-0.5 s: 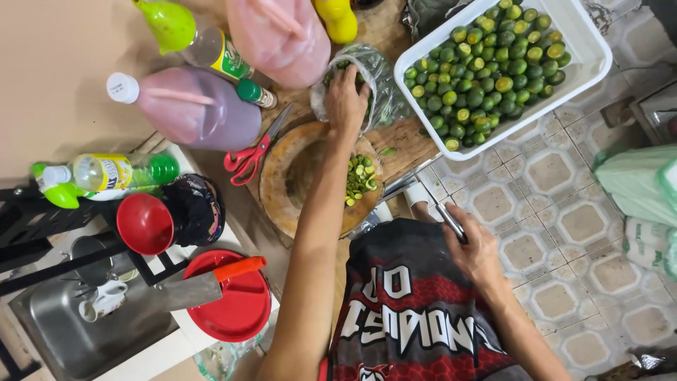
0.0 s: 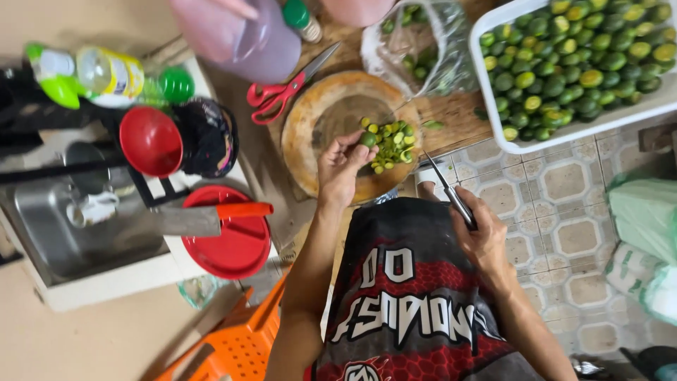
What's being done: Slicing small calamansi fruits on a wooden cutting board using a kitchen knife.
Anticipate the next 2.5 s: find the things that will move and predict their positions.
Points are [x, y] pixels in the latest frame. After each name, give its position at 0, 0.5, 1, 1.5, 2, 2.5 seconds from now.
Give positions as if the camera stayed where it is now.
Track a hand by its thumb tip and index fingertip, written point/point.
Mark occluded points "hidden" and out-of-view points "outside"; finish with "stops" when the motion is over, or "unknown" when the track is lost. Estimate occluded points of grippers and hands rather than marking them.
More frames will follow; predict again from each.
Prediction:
kitchen knife with dark handle: [449, 189] [394, 193] [372, 195] [367, 193] [368, 190] [378, 178]
small green calamansi fruit: [368, 140] [345, 176] stops
left hand: [366, 147]/[362, 131] [353, 178]/[342, 173] [345, 180]/[339, 176] [345, 181]/[340, 177] [347, 179]/[342, 176] [343, 184]/[337, 177]
right hand: [451, 211]/[457, 188] [402, 210]/[393, 188] [395, 214]/[380, 197] [394, 210]/[376, 194] [388, 205]/[372, 189] [393, 199]/[382, 179]

